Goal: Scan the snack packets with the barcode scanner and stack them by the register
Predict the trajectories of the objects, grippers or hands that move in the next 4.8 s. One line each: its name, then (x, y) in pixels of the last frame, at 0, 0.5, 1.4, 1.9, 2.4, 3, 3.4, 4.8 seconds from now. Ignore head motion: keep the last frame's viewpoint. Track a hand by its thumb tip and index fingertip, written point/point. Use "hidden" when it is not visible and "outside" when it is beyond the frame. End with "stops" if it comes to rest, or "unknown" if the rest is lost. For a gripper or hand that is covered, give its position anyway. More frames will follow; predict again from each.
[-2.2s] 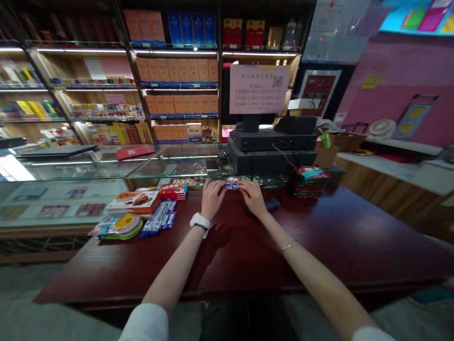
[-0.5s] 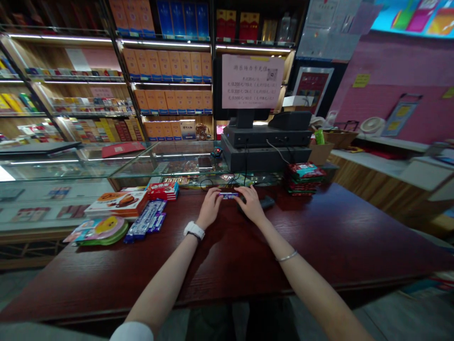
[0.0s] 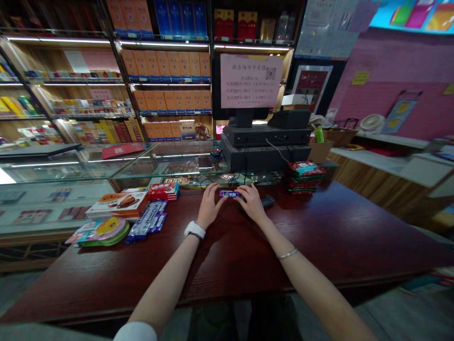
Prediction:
black handheld barcode scanner: (263, 202) (263, 202) (263, 202) (263, 202) (263, 202) (263, 202) (263, 202) (252, 206)
left hand: (223, 197)/(222, 188) (223, 198)/(223, 196) (227, 201)/(227, 189) (223, 201)/(230, 194) (224, 200)/(229, 194) (221, 200)/(224, 198) (218, 199)/(221, 198) (216, 199)/(218, 200)
right hand: (235, 196)/(233, 192) (234, 197)/(233, 194) (230, 197)/(233, 201) (229, 203)/(231, 201) (239, 196)/(234, 196) (239, 197)/(237, 199) (236, 197)/(233, 192) (257, 209)/(248, 197)

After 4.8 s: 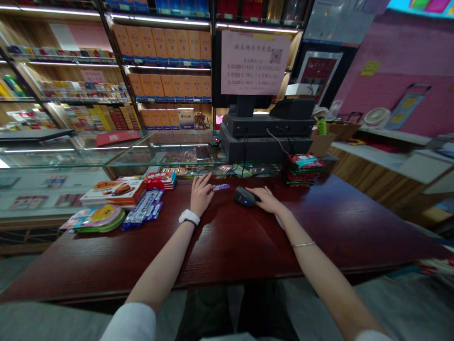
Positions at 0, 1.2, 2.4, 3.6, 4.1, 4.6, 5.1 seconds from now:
purple candy stick packet: (221, 187) (218, 186) (218, 186) (225, 186) (233, 190) (262, 181) (296, 186)
black handheld barcode scanner: (248, 197) (242, 193) (243, 196) (239, 202) stops
left hand: (212, 190)/(215, 190) (209, 188)/(212, 189) (210, 189)/(212, 189) (216, 189)/(219, 189) (225, 190)/(228, 190) (253, 189)/(258, 184) (291, 203)/(299, 195)
right hand: (254, 200)/(245, 188) (241, 202)/(241, 197) (250, 199)/(239, 191) (242, 193)/(237, 180) (241, 190)/(236, 187) (271, 184)/(268, 182) (305, 189)/(302, 189)

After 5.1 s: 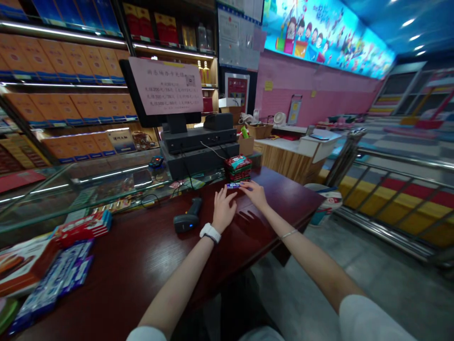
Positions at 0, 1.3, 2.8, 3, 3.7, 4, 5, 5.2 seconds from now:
purple candy stick packet: (233, 186) (224, 192) (245, 188) stops
left hand: (232, 202)/(236, 193) (227, 202)/(224, 195) (242, 196)/(242, 189) (243, 195)/(243, 188) (243, 195)/(240, 189) (237, 196)/(234, 186) (98, 267)/(96, 248) (75, 288)/(75, 267)
right hand: (240, 186)/(239, 187) (231, 202)/(224, 195) (249, 194)/(246, 188) (248, 193)/(246, 187) (246, 190)/(245, 182) (242, 193)/(239, 183) (134, 245)/(118, 233) (115, 261)/(94, 251)

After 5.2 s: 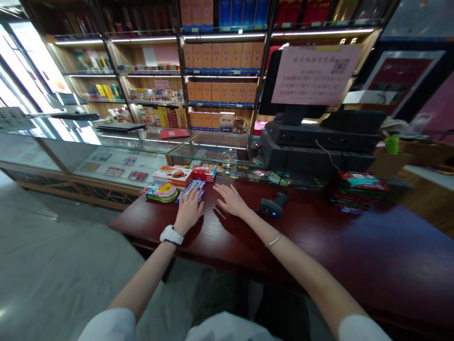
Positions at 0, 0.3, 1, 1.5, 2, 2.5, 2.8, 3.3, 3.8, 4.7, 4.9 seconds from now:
purple candy stick packet: hidden (199, 197) (200, 198) (209, 197) (239, 178) (270, 175) (269, 178) (267, 179) (269, 180) (264, 179) (265, 181)
left hand: (202, 201)/(203, 191) (199, 206)/(199, 196) (203, 210)/(201, 201) (205, 206)/(209, 199) (231, 183)/(236, 181) (258, 178)/(263, 177) (258, 182)/(261, 182) (256, 182)/(260, 180) (260, 186)/(264, 184) (253, 182)/(257, 182) (254, 183)/(257, 183)
right hand: (219, 200)/(212, 187) (208, 202)/(200, 191) (204, 200)/(202, 196) (213, 197)/(211, 197) (244, 181)/(240, 178) (277, 179)/(273, 175) (278, 183)/(274, 180) (273, 184)/(271, 181) (277, 184)/(273, 181) (286, 189)/(281, 179) (289, 197)/(282, 186)

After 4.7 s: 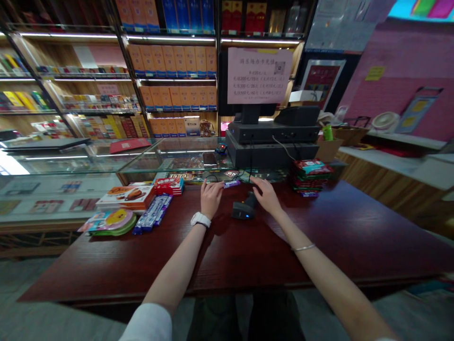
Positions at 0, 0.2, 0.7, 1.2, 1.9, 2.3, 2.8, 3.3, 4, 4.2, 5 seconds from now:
black handheld barcode scanner: (245, 207) (245, 207) (245, 207) (246, 209) (245, 200) (249, 193) (247, 196) (246, 195) (243, 202) (240, 208) (242, 210)
right hand: (255, 188)/(249, 180) (259, 196)/(251, 187) (257, 209)/(241, 197) (251, 210)/(240, 200) (248, 207)/(244, 196) (250, 202)/(251, 197) (248, 204)/(249, 198) (248, 204)/(249, 199) (247, 211)/(242, 199) (244, 214)/(238, 203) (252, 202)/(242, 194)

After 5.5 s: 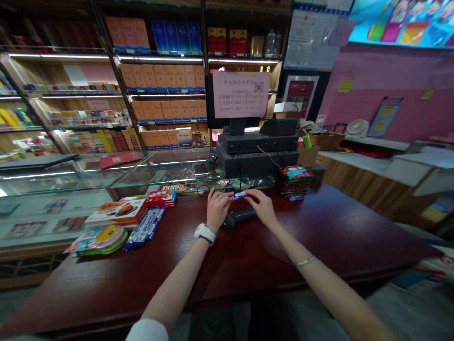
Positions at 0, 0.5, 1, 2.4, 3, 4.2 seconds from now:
purple candy stick packet: (240, 194) (280, 200) (309, 203) (299, 197) (300, 197) (305, 197)
left hand: (232, 199)/(235, 201) (272, 207)/(272, 202) (308, 220)/(308, 213) (298, 208)/(296, 200) (296, 207)/(295, 198) (267, 206)/(270, 189)
right hand: (247, 197)/(244, 193) (288, 202)/(285, 201) (318, 206)/(314, 205) (306, 204)/(302, 198) (305, 204)/(300, 196) (276, 197)/(275, 182)

